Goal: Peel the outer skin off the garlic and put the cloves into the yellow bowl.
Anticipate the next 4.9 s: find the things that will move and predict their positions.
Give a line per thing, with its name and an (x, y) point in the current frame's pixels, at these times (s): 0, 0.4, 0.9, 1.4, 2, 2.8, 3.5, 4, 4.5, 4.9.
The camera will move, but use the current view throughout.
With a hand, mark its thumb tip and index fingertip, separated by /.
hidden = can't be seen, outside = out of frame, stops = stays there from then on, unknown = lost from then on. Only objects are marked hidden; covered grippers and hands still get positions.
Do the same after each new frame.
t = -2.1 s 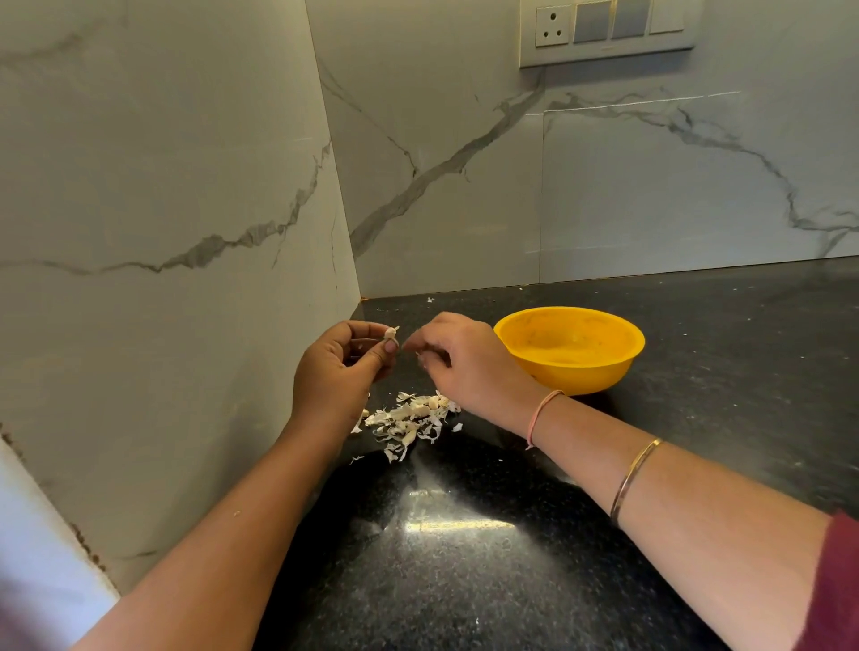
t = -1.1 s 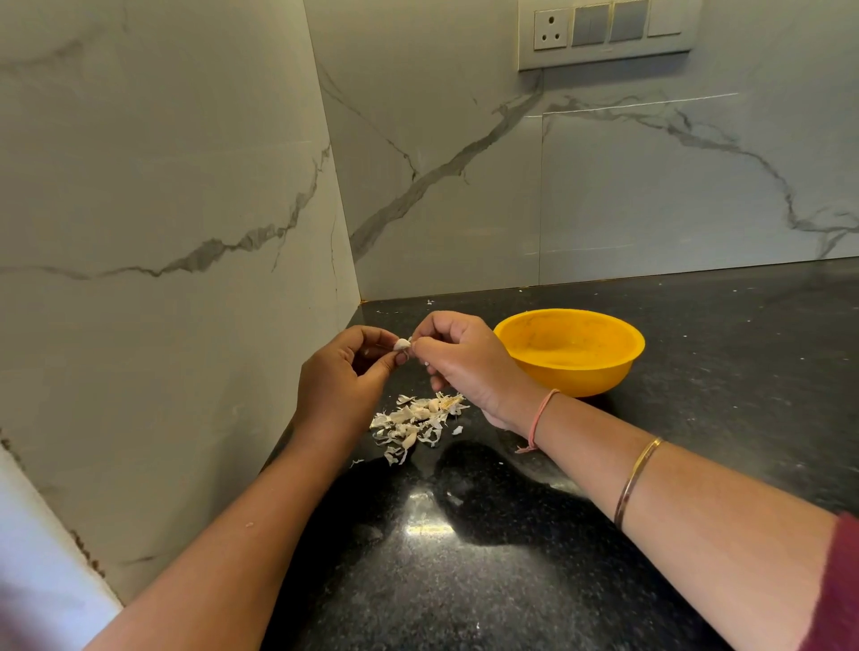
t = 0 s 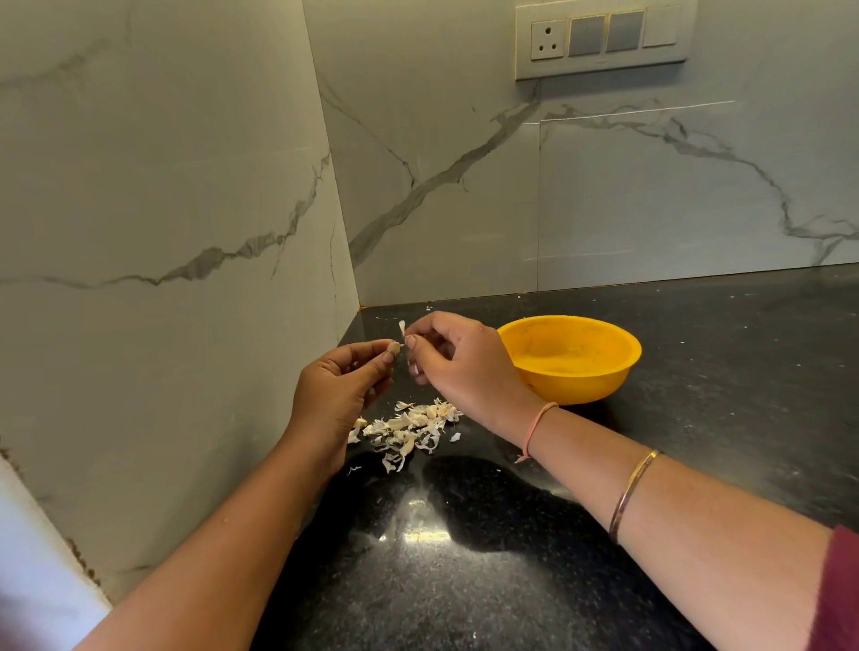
small garlic clove: (395, 348) (400, 350) (398, 355) (390, 356) (399, 364) (390, 360) (395, 354) (394, 351) (394, 361) (377, 353)
left hand: (394, 354)/(396, 343) (393, 346)/(399, 340) (393, 343)/(397, 343) (390, 342)/(392, 341) (399, 350)/(402, 350) (384, 348)/(386, 346) (389, 345)/(394, 348) (387, 344)/(391, 345) (384, 330)/(397, 372) (385, 355)/(395, 367)
right hand: (409, 337)/(402, 339) (407, 345)/(406, 352) (407, 344)/(408, 358) (403, 354)/(396, 361) (409, 358)/(408, 368) (399, 371)/(397, 366) (397, 354)/(397, 369) (402, 352)/(395, 363) (395, 360)/(397, 375) (386, 351)/(377, 358)

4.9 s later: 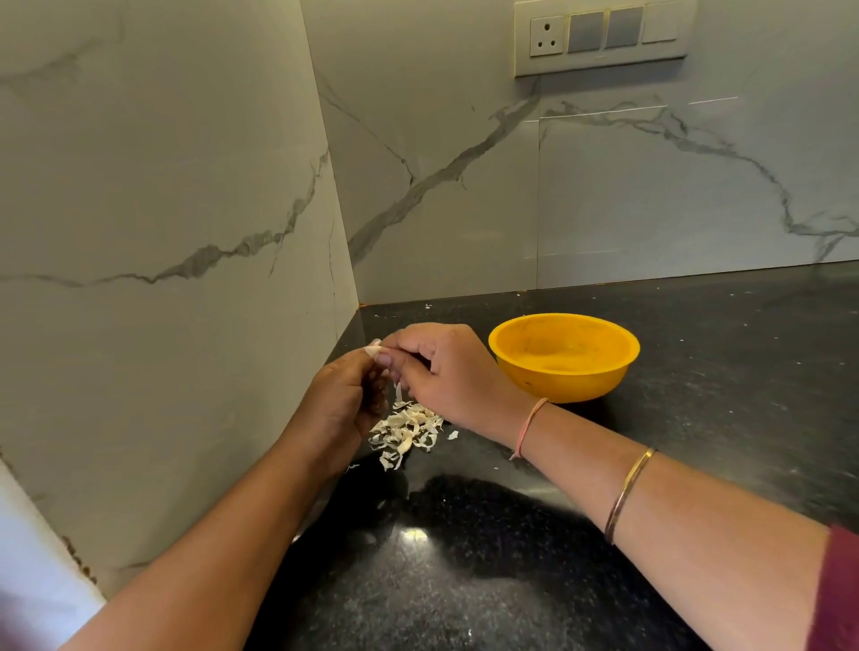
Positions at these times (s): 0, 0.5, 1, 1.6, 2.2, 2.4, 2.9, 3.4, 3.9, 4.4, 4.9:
small garlic clove: (374, 350) (392, 350) (399, 354) (390, 346) (396, 352) (396, 348) (386, 344) (401, 343) (400, 344) (397, 342) (398, 349)
left hand: (382, 352)/(392, 364) (361, 322)/(385, 333) (390, 342)/(400, 342) (383, 335)/(391, 332) (391, 344)/(381, 320) (387, 344)/(378, 318) (376, 340)/(370, 328) (400, 347)/(403, 336) (391, 342)/(395, 335) (398, 348)/(396, 332) (393, 344)/(401, 331)
right hand: (384, 349)/(375, 356) (394, 350)/(398, 361) (406, 347)/(395, 375) (404, 349)/(394, 355) (406, 348)/(402, 358) (411, 346)/(404, 355) (394, 352)/(397, 357) (400, 349)/(401, 344) (406, 346)/(399, 338) (409, 340)/(402, 344) (405, 350)/(403, 359)

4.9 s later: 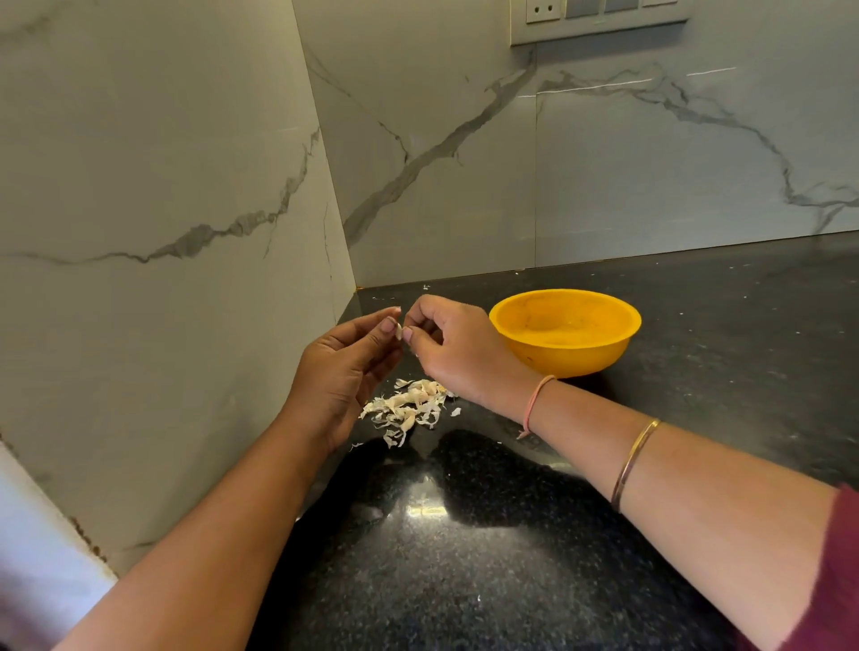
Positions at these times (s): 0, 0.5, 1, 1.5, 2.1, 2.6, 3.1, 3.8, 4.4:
small garlic clove: (399, 328) (399, 327) (391, 327) (400, 335) (396, 326) (399, 330) (388, 331) (397, 334) (434, 299)
left hand: (393, 323)/(402, 310) (394, 333)/(398, 312) (390, 335)/(391, 308) (358, 318)/(353, 320) (387, 333)/(383, 318) (389, 334)/(384, 317) (376, 330)/(376, 323) (394, 330)/(386, 313) (367, 346)/(365, 320)
right hand: (405, 328)/(404, 338) (427, 302)/(422, 313) (413, 321)/(412, 320) (406, 329)/(406, 328) (421, 323)/(413, 314) (399, 340)/(395, 316) (408, 331)/(400, 313) (403, 333)/(397, 334) (431, 296)/(423, 293)

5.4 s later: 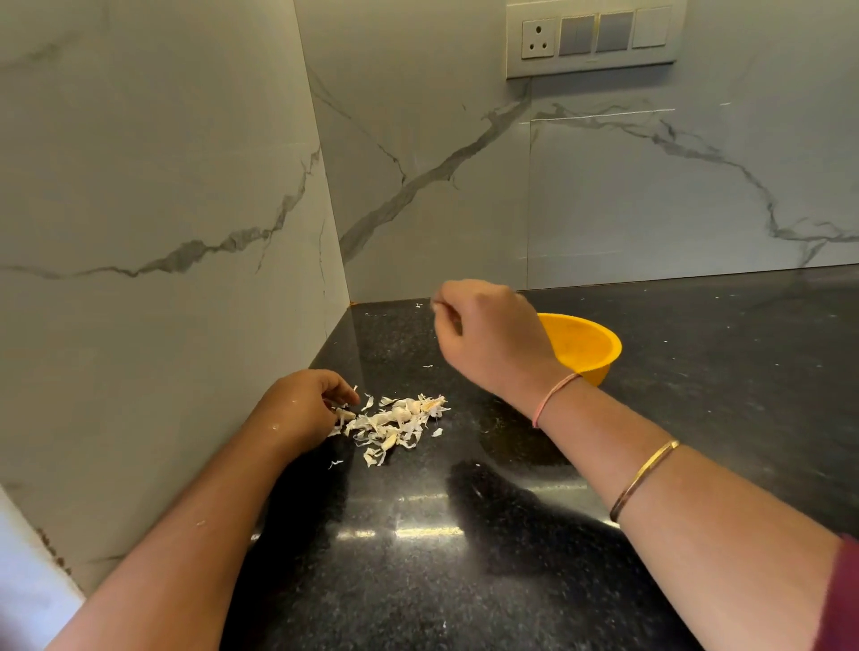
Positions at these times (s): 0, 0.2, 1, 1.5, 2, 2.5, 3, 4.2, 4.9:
small garlic clove: (528, 361) (547, 368) (547, 368) (547, 368) (547, 368) hidden hidden hidden hidden
plump garlic clove: (336, 407) (344, 410) (395, 365) (393, 369) (387, 366) (392, 373) (395, 365) (392, 354) (378, 348)
left hand: (330, 418)/(357, 404) (348, 410)/(359, 401) (400, 372)/(397, 361) (399, 372)/(393, 364) (399, 372)/(388, 366) (392, 380)/(387, 378) (401, 376)/(396, 365) (386, 355)/(399, 344) (368, 339)/(375, 335)
right hand: (438, 297)/(434, 305) (404, 346)/(399, 352) (407, 364)/(397, 360) (397, 363)/(390, 362) (399, 358)/(390, 362) (395, 370)/(391, 376) (404, 365)/(398, 372) (393, 353)/(389, 347) (395, 348)/(383, 351)

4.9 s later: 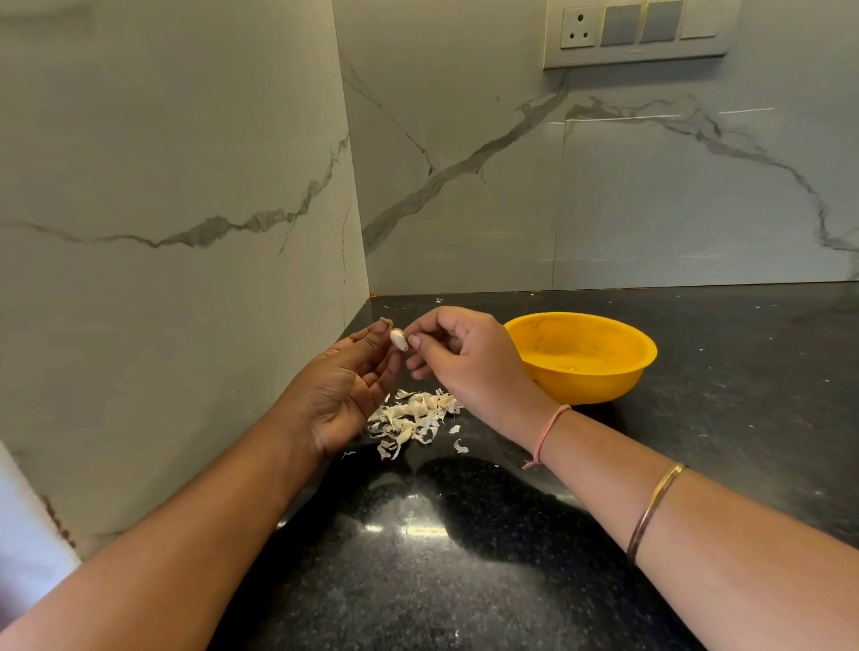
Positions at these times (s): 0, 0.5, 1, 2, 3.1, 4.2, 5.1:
left hand: (389, 328)/(396, 325) (399, 333)/(404, 326) (392, 329)/(394, 329) (401, 338)/(412, 335) (393, 346)/(395, 322) (403, 345)/(409, 331) (392, 344)/(398, 327)
right hand: (416, 339)/(403, 341) (404, 345)/(406, 345) (416, 343)/(406, 347) (409, 348)/(412, 355) (418, 345)/(412, 337) (415, 344)/(418, 354) (427, 349)/(421, 349)

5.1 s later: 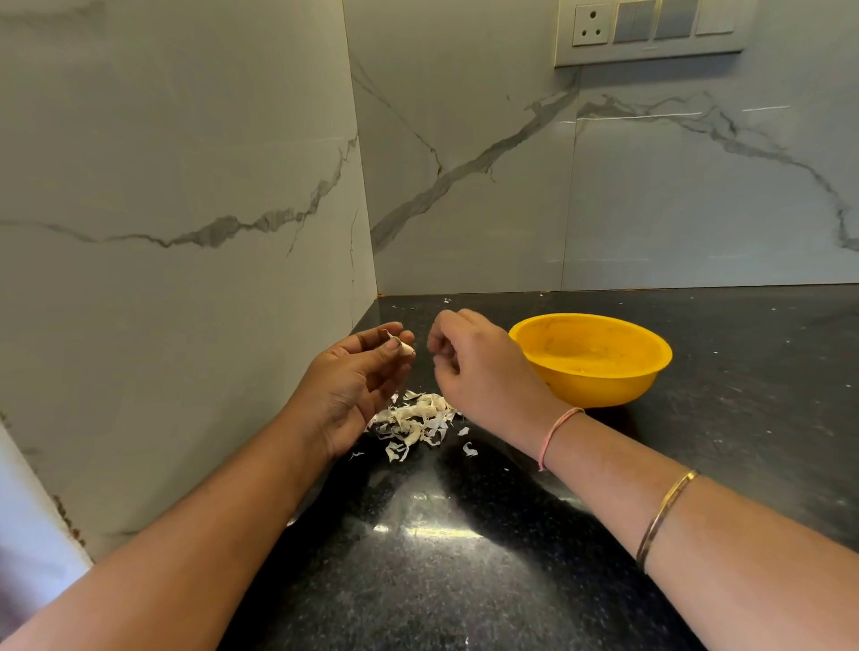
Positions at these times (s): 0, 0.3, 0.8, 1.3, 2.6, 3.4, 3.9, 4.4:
plump garlic clove: (405, 348) (408, 348) (410, 346) (413, 349) (421, 348) (425, 344) stops
left hand: (401, 344)/(407, 327) (404, 349)/(411, 328) (410, 347)/(416, 331) (413, 350)/(416, 336) (414, 342)/(413, 337) (423, 357)/(430, 337) (428, 359)/(430, 338) (421, 354)/(424, 335)
right hand: (435, 350)/(430, 349) (421, 346)/(417, 347) (418, 347)/(420, 350) (424, 353)/(425, 357) (425, 348)/(418, 336) (424, 339)/(431, 309) (431, 343)/(435, 313) (424, 338)/(434, 311)

